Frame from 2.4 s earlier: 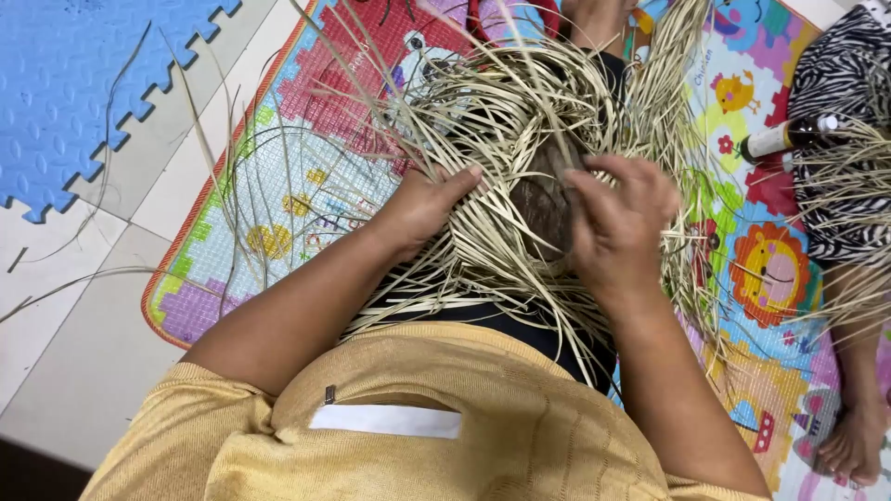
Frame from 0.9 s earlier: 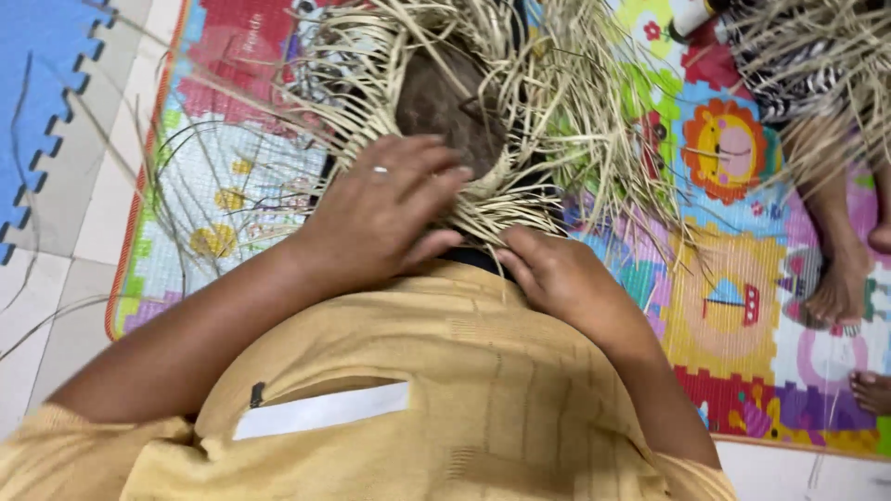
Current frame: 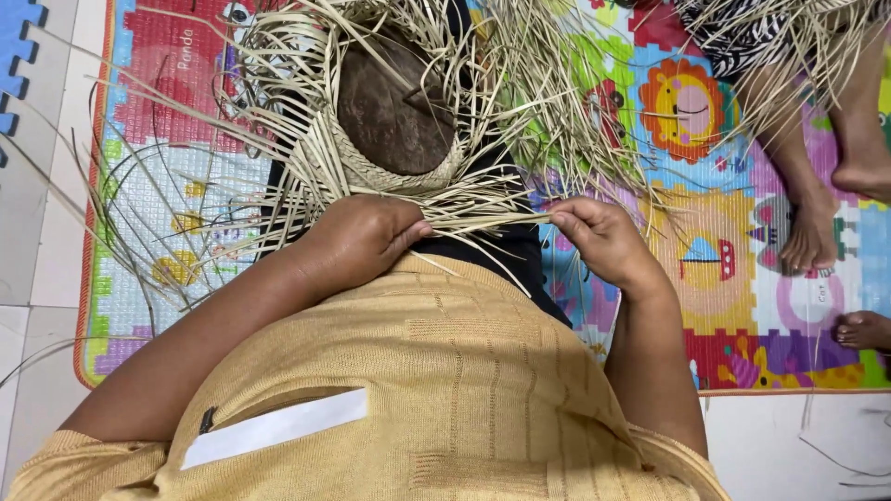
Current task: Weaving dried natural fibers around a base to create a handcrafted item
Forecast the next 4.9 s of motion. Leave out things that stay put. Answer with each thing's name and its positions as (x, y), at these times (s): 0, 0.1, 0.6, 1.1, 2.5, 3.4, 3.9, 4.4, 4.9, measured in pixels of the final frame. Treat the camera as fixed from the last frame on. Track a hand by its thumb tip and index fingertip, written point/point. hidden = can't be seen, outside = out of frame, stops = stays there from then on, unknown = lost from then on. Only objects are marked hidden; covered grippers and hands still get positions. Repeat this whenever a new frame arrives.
partly woven straw piece on wooden form: (393, 111) (395, 111) (402, 109) (397, 114) (365, 123) (354, 110) (366, 113) stops
left hand: (424, 224)/(403, 239) (426, 223)/(406, 241) (432, 222)/(412, 237) (446, 243)/(429, 244) (292, 143)/(299, 165) (332, 215)/(327, 195) (335, 213)/(329, 221) (306, 224)/(294, 233) (35, 158)/(35, 164)
right hand: (555, 216)/(543, 216) (557, 218)/(546, 214) (565, 213)/(558, 208) (618, 154)/(613, 148) (346, 231)/(346, 225) (363, 206)/(334, 170) (353, 197)/(359, 201) (694, 128)/(690, 138) (451, 155)/(442, 127)

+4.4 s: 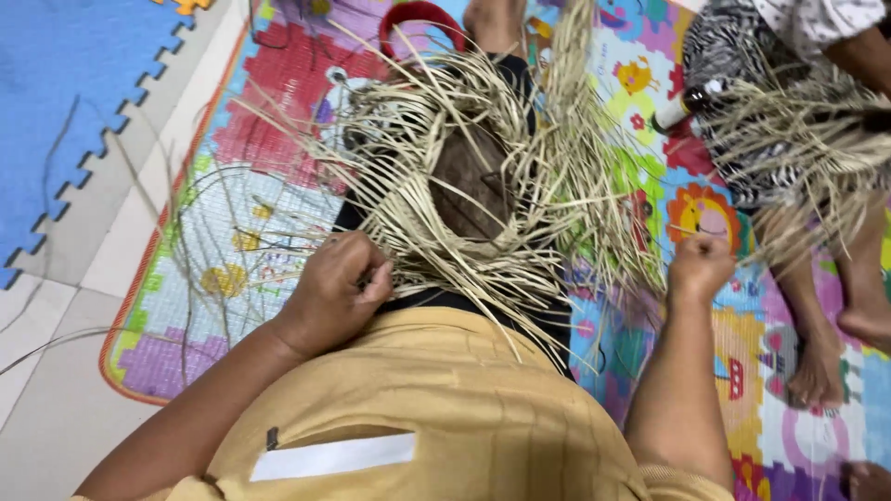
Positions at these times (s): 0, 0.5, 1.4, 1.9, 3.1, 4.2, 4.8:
long dried fiber strand: hidden hidden hidden hidden (603, 298) (560, 258) (545, 261)
left hand: (382, 267)/(373, 274) (167, 175)/(167, 180) (140, 301)/(142, 317) (179, 289)/(182, 297) (166, 281)/(172, 288) (536, 266)/(544, 238) (463, 251)/(459, 246)
right hand: (704, 236)/(699, 244) (522, 230)/(518, 206) (624, 289)/(619, 281) (609, 297)/(605, 299) (608, 286)/(606, 293) (587, 245)/(578, 242) (603, 248)/(595, 250)

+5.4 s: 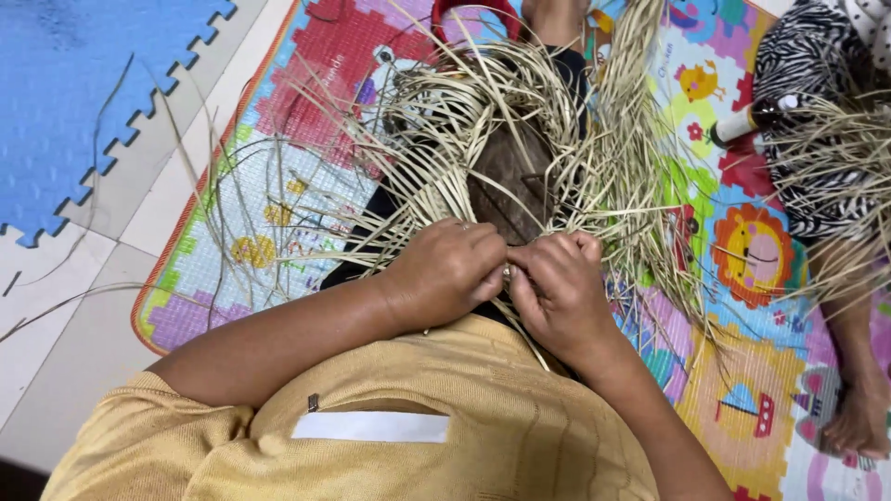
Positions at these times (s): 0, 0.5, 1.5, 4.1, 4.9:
long dried fiber strand: (507, 264) (572, 235) (743, 253) (718, 338) (509, 147)
left hand: (506, 262)/(490, 261) (371, 231)/(368, 243) (389, 133)/(382, 127) (419, 176)/(424, 180) (403, 150)/(391, 181)
right hand: (514, 268)/(501, 252) (606, 240)/(603, 240) (806, 248)/(802, 236) outside (573, 164)/(570, 132)

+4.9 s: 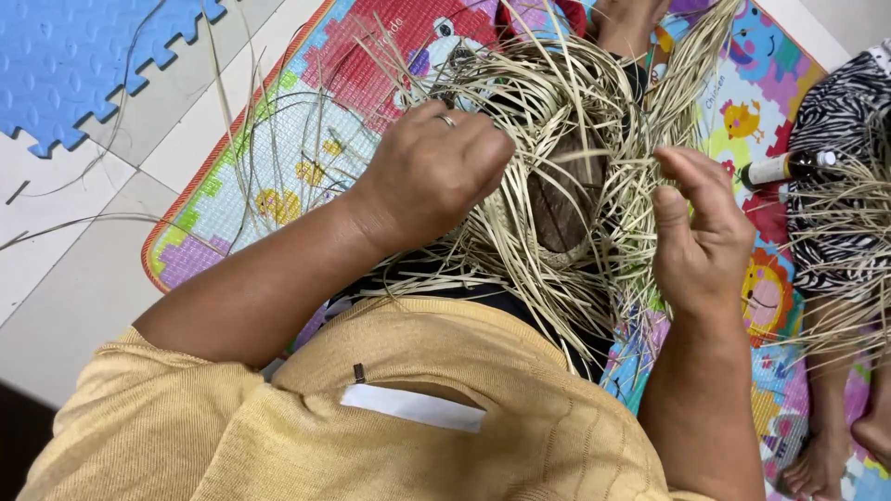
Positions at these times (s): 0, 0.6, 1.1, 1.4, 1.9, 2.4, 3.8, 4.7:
long dried fiber strand: (606, 156) (618, 200) (641, 239) (653, 261) (674, 296) (688, 364) hidden hidden
left hand: (502, 135)/(483, 164) (168, 0)/(175, 20) (11, 151)/(6, 158) outside/(82, 1) (662, 292)/(651, 287) (588, 263)/(593, 254) (527, 170)/(494, 151) (542, 158)/(513, 156)
right hand: (658, 186)/(659, 154) (647, 199)/(643, 201) unknown

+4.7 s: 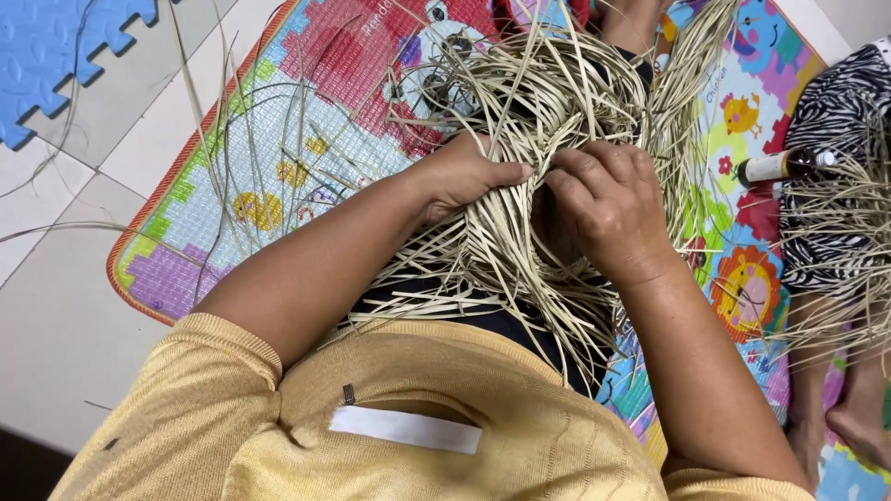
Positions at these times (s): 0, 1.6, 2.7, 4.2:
partly woven straw piece on wooden form: (554, 188) (559, 194) (575, 186) (578, 179)
left hand: (538, 168)/(506, 163) (536, 178)/(525, 187) (556, 189)/(538, 197) (546, 185)/(523, 195)
right hand: (550, 175)/(551, 177) outside (631, 163)/(619, 168) (555, 185)/(559, 180)

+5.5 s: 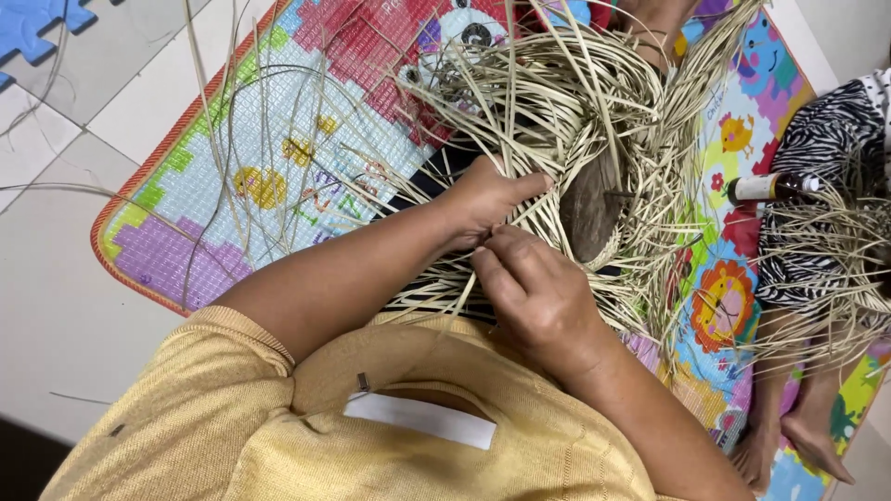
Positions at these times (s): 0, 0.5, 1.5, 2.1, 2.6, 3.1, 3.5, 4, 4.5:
partly woven straw piece on wooden form: (582, 202) (585, 198) (579, 188) (578, 186) (568, 207) (570, 208) (575, 203) (578, 192) (584, 183)
left hand: (546, 180)/(533, 193) (546, 178)/(524, 185) (501, 191)/(477, 204) (487, 208)/(469, 215) (485, 211)/(478, 217) (492, 216)/(474, 231) (491, 213)/(470, 230) (476, 207)/(478, 208) (474, 201)/(472, 202)
right hand: (477, 264)/(476, 254) (440, 290)/(439, 275) (425, 288)/(415, 281) (417, 298)/(402, 287) (563, 191)/(549, 180) (536, 171)/(545, 180) (568, 148)/(561, 148) (529, 294)/(520, 268) (535, 316)/(520, 290)

